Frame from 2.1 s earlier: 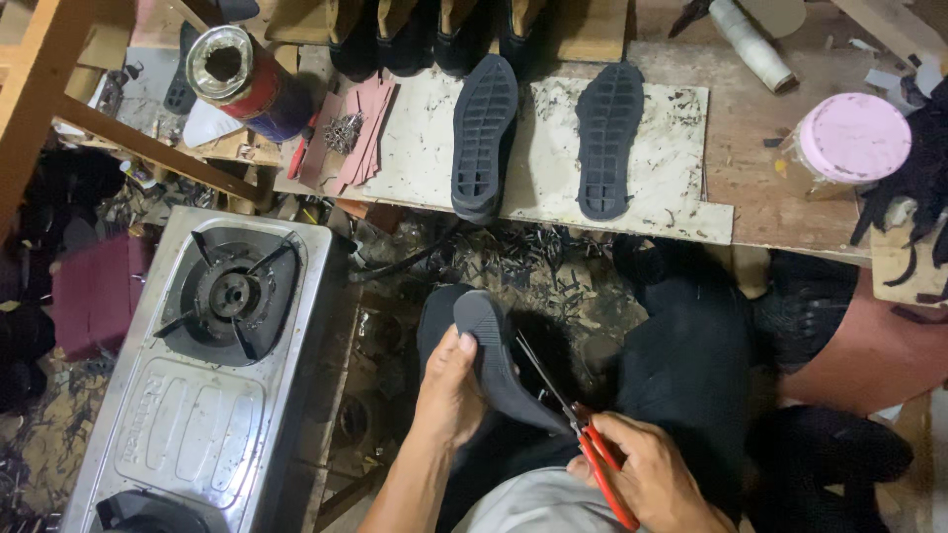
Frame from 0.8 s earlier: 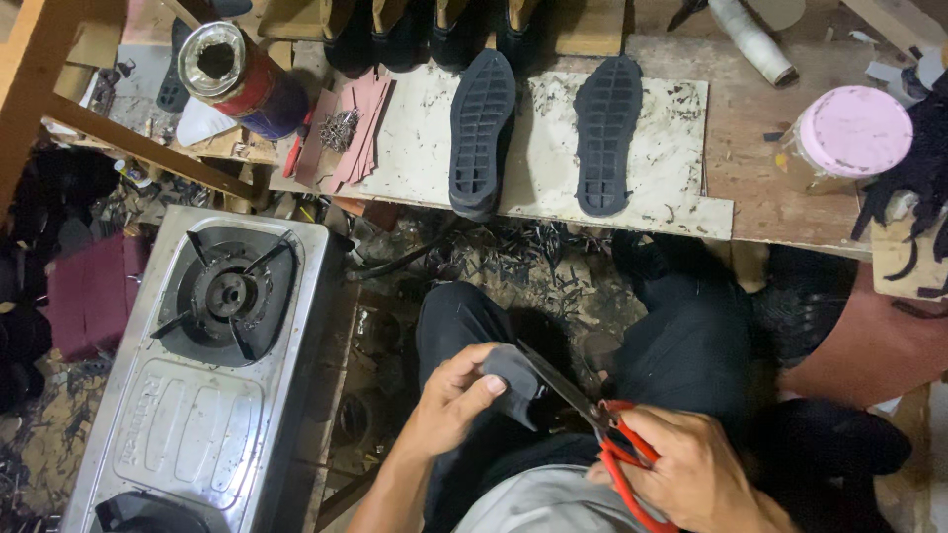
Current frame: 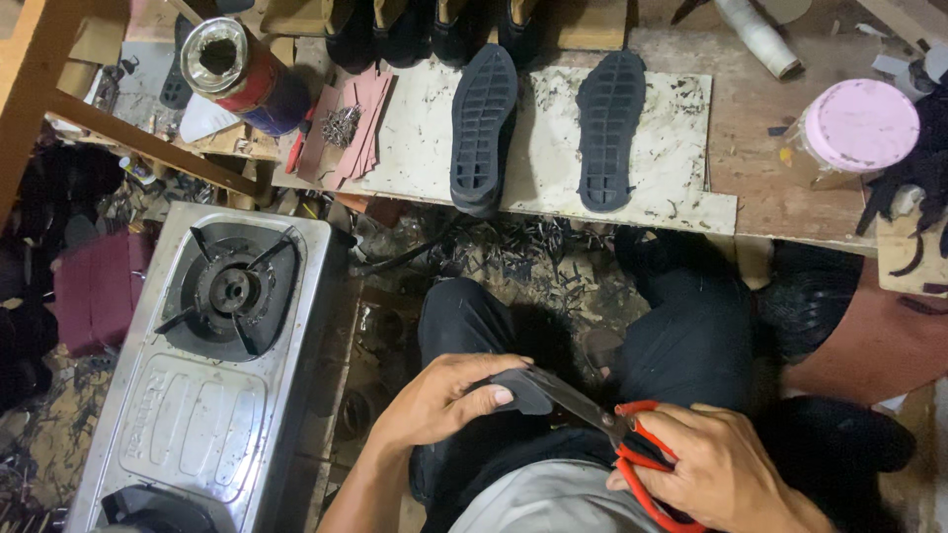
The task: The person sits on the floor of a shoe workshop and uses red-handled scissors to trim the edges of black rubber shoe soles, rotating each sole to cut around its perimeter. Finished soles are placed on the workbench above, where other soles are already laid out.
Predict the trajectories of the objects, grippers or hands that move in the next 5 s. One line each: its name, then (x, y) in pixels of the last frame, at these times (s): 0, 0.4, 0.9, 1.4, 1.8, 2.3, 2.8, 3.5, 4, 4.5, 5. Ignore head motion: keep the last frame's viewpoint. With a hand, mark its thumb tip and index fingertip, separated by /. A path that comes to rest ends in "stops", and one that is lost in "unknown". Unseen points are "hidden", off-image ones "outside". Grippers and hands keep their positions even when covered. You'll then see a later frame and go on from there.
red-handled scissors: (615, 428) (630, 414) (600, 381) (608, 386) (623, 386) (624, 410) (616, 408) (609, 412) (608, 409) (625, 409) (620, 402)
black rubber shoe sole: (520, 391) (512, 377) (501, 391) (507, 403) (436, 196) (491, 123) (467, 87) (480, 116) stops
black rubber shoe sole: (609, 130) (609, 130) (609, 130) (609, 130) (609, 130) (609, 130) (609, 130) (609, 130) (602, 124) (610, 240) (461, 293)
left hand: (509, 393)/(526, 364) (506, 417)/(512, 340) (456, 329)/(524, 342) (495, 348)/(536, 345) (458, 225)/(373, 202) (494, 180)/(458, 154) (462, 91)/(409, 52) (500, 168)/(461, 141) (641, 192)/(587, 147) (597, 315)/(599, 302) (491, 329)/(479, 292)
right hand: (623, 485)/(628, 423) (637, 467)/(648, 416) (599, 428)/(620, 378) (615, 424)/(626, 388) (613, 422)/(633, 394) (609, 440)/(620, 408) (598, 435)/(617, 392) (589, 440)/(607, 394) (581, 435)/(612, 392) (606, 431)/(624, 411) (612, 442)/(624, 407)

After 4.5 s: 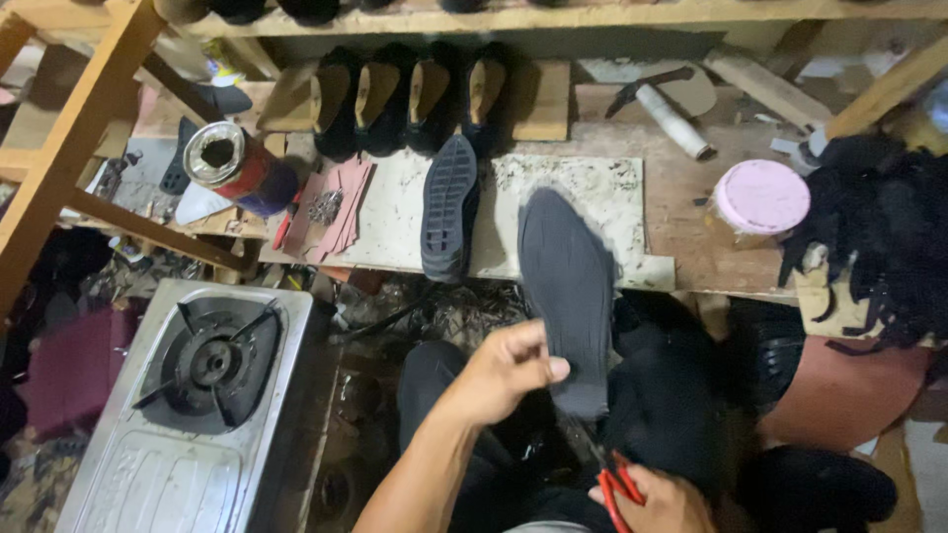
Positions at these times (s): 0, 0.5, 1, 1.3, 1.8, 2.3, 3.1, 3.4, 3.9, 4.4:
red-handled scissors: (606, 466) (598, 458) (587, 475) (597, 479) (582, 481) (580, 485) (581, 487) (581, 489) (568, 456) (573, 473)
black rubber shoe sole: (570, 299) (435, 353) (451, 379) (456, 381) (460, 395) (465, 401) (491, 413) (485, 414) (497, 421) (496, 439)
left hand: (565, 370)/(568, 357) (466, 387)/(455, 353) (474, 424)/(471, 391) (468, 432)/(468, 392) (491, 426)/(489, 406) (491, 432)/(486, 402) (509, 446)/(500, 399) (474, 412)/(469, 384) (497, 431)/(493, 405) (493, 445)/(495, 413)
right hand: (588, 490)/(606, 468) (593, 501)/(603, 463) outside/(592, 462) (588, 531)/(599, 480) outside/(584, 466) outside/(583, 486) (567, 530)/(578, 506) (567, 522)/(590, 504) (551, 506)/(579, 449) (566, 529)/(582, 476)

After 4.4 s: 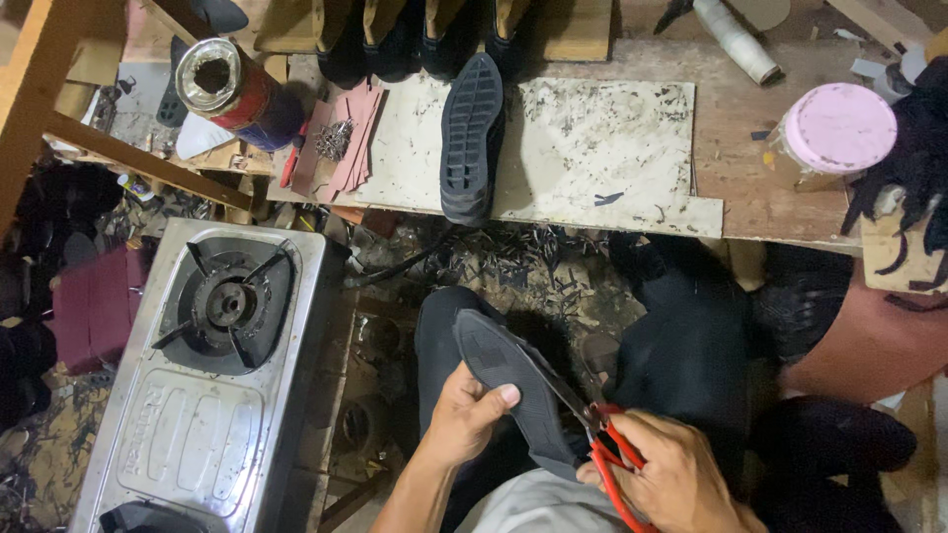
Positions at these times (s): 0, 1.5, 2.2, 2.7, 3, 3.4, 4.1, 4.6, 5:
red-handled scissors: (592, 422) (597, 420) (601, 410) (606, 424) (628, 439) (614, 431) (626, 449) (631, 451) (622, 456)
black rubber shoe sole: (515, 388) (520, 392) (521, 387) (519, 399) (510, 407) (519, 412) (515, 423) (511, 428) (512, 433)
left hand: (512, 393)/(514, 361) (502, 378)/(505, 354) (504, 381)/(516, 363) (508, 389)/(520, 378) (502, 403)/(514, 390) (513, 410)/(525, 393) (512, 422)/(517, 405) (504, 432)/(511, 412) (509, 442)/(509, 423)
right hand: (583, 474)/(602, 425) (580, 466)/(600, 413) (588, 462)/(611, 415) (597, 480)/(617, 422) (631, 497)/(639, 441) (614, 491)/(622, 423) (642, 501)/(641, 450) (643, 508)/(648, 456) (641, 512)/(656, 463)

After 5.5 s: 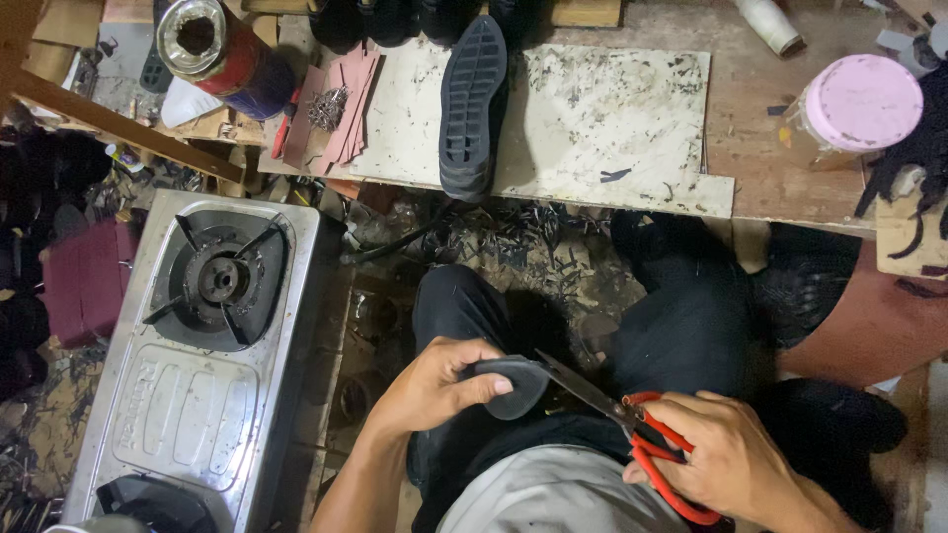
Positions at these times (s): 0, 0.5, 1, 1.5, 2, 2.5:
red-handled scissors: (625, 416) (628, 422) (626, 404) (672, 360) (607, 408) (599, 417)
black rubber shoe sole: (511, 385) (510, 387) (528, 408) (589, 371) (449, 312) (462, 327)
left hand: (509, 387)/(509, 378) (509, 391)/(510, 377) (528, 414)/(531, 395) (534, 419)/(594, 402) (476, 342)/(465, 308) (482, 360)/(467, 318)
right hand: (623, 479)/(635, 417) (631, 484)/(639, 428) (627, 465)/(645, 429) (623, 415)/(621, 392) (598, 465)/(612, 394) (592, 467)/(601, 404)

